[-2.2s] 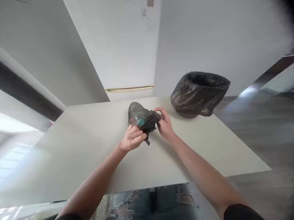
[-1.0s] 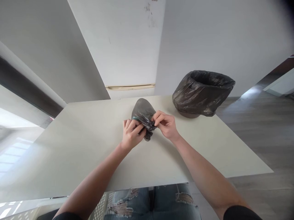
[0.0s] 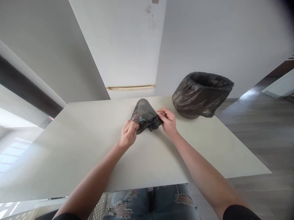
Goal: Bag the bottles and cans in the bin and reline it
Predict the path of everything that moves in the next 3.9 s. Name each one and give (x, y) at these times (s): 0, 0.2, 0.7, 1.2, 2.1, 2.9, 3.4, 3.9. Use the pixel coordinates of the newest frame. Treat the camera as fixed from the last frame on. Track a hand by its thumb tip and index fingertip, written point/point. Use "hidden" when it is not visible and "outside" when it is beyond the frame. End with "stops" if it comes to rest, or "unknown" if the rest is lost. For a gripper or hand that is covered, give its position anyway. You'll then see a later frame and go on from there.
left hand: (135, 126)/(139, 129) (133, 125)/(136, 127) (123, 119)/(127, 121) (142, 133)/(143, 136) (135, 125)/(139, 125) (122, 120)/(130, 115) (126, 122)/(130, 112) (132, 124)/(134, 112)
right hand: (158, 113)/(157, 112) (162, 112)/(159, 113) (162, 114)/(160, 117) (168, 108)/(167, 114) (152, 119)/(155, 110) (155, 121)/(161, 126) (163, 120)/(155, 118) (159, 125)/(143, 121)

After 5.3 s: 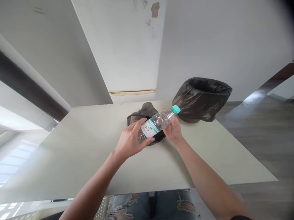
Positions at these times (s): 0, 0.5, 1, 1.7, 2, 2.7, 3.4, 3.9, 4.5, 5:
loose black plastic bag: (145, 119) (148, 127) (148, 127) (149, 126) (150, 123) (150, 123) (150, 124) (150, 126) (151, 131) (150, 131)
clear plastic bottle with teal cap: (156, 124) (72, 115) (80, 120) stops
clear plastic bottle with teal cap: hidden hidden hidden hidden hidden hidden hidden (169, 131) (55, 161) (67, 144)
left hand: (153, 138)/(148, 121) (86, 122)/(76, 119) (92, 126)/(79, 123) (105, 128)/(105, 127) (153, 132)/(155, 129) (158, 130)/(161, 123) (156, 126)/(158, 120) (164, 137)/(162, 140) (18, 157)/(4, 166) (59, 125)/(50, 129)
right hand: (172, 119)/(161, 112) (175, 114)/(168, 112) (178, 113)/(171, 111) (178, 111)/(175, 115) (175, 110)/(172, 115) (166, 113)/(166, 116) (161, 116)/(160, 117) (159, 117)/(160, 118) stops

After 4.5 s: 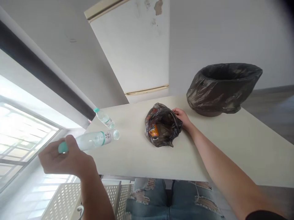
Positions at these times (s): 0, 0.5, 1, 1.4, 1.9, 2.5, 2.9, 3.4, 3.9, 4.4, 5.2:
clear plastic bottle with teal cap: (92, 141) (97, 134) (94, 134) stops
orange soda can: (154, 131) (154, 131) (154, 131) (154, 131) (154, 131) (153, 129) (153, 129) (123, 122) (121, 122) stops
left hand: (74, 137)/(69, 141) (92, 121)/(87, 124) unknown

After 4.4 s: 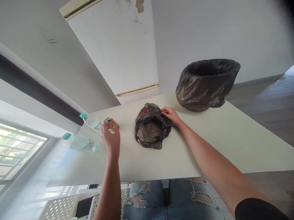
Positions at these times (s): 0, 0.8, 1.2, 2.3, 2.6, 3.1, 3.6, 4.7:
orange soda can: hidden hidden hidden (140, 122) (140, 122) (142, 121) (134, 123) (107, 143)
left hand: (118, 125)/(111, 122) (143, 123)/(140, 117) (144, 122)/(139, 118) (143, 121)/(139, 120) (143, 122)/(139, 121) (144, 122)/(141, 119) (133, 125)/(128, 124) (105, 141)/(99, 142)
right hand: (160, 112)/(162, 113) (163, 109)/(164, 109) (163, 109)/(165, 109) (163, 109)/(165, 108) (163, 109)/(165, 108) (164, 108)/(167, 107) (164, 109)/(166, 108) (163, 110)/(164, 109)

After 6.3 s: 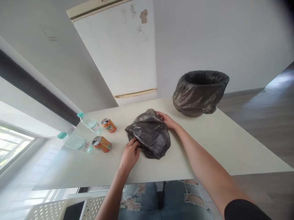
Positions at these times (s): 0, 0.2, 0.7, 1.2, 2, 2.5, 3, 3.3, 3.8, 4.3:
loose black plastic bag: (149, 133) (144, 137) (145, 138) (152, 137) (158, 152) (156, 158) (144, 165) (165, 149) (165, 146) (153, 153)
left hand: (136, 148)/(141, 147) (128, 150)/(132, 148) (147, 152)/(143, 145) (133, 155)/(138, 151) (131, 141)/(133, 144) (129, 146)/(128, 140) (167, 153)/(174, 147) (141, 153)/(147, 149) (131, 149)/(134, 141) (171, 150)/(176, 148)
right hand: (157, 122)/(154, 117) (160, 117)/(158, 116) (157, 113)/(157, 111) (185, 129)/(186, 123) (193, 146)/(194, 141) (196, 152)/(193, 150) (181, 153)/(174, 157) (224, 137)/(227, 132) (208, 140)/(209, 140) (197, 148)/(198, 146)

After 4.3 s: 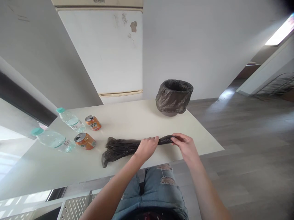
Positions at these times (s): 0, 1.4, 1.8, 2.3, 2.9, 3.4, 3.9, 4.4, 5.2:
loose black plastic bag: (137, 146) (161, 137) (157, 138) (139, 140) (140, 144) (141, 147) (140, 146) (137, 148) (135, 148)
left hand: (152, 143)/(156, 141) (139, 143)/(140, 138) (140, 144)/(140, 139) (131, 141)/(127, 130) (134, 147)/(141, 144) (135, 150)/(140, 141) (138, 151)/(138, 140) (128, 155)/(131, 146) (118, 156)/(127, 147)
right hand: (171, 138)/(171, 137) (192, 126)/(188, 125) (163, 130)/(171, 125) (153, 140)/(144, 137) (146, 145)/(140, 136) (147, 147)/(139, 139) (146, 149)/(141, 137) (149, 146)/(142, 138) (134, 158)/(130, 145)

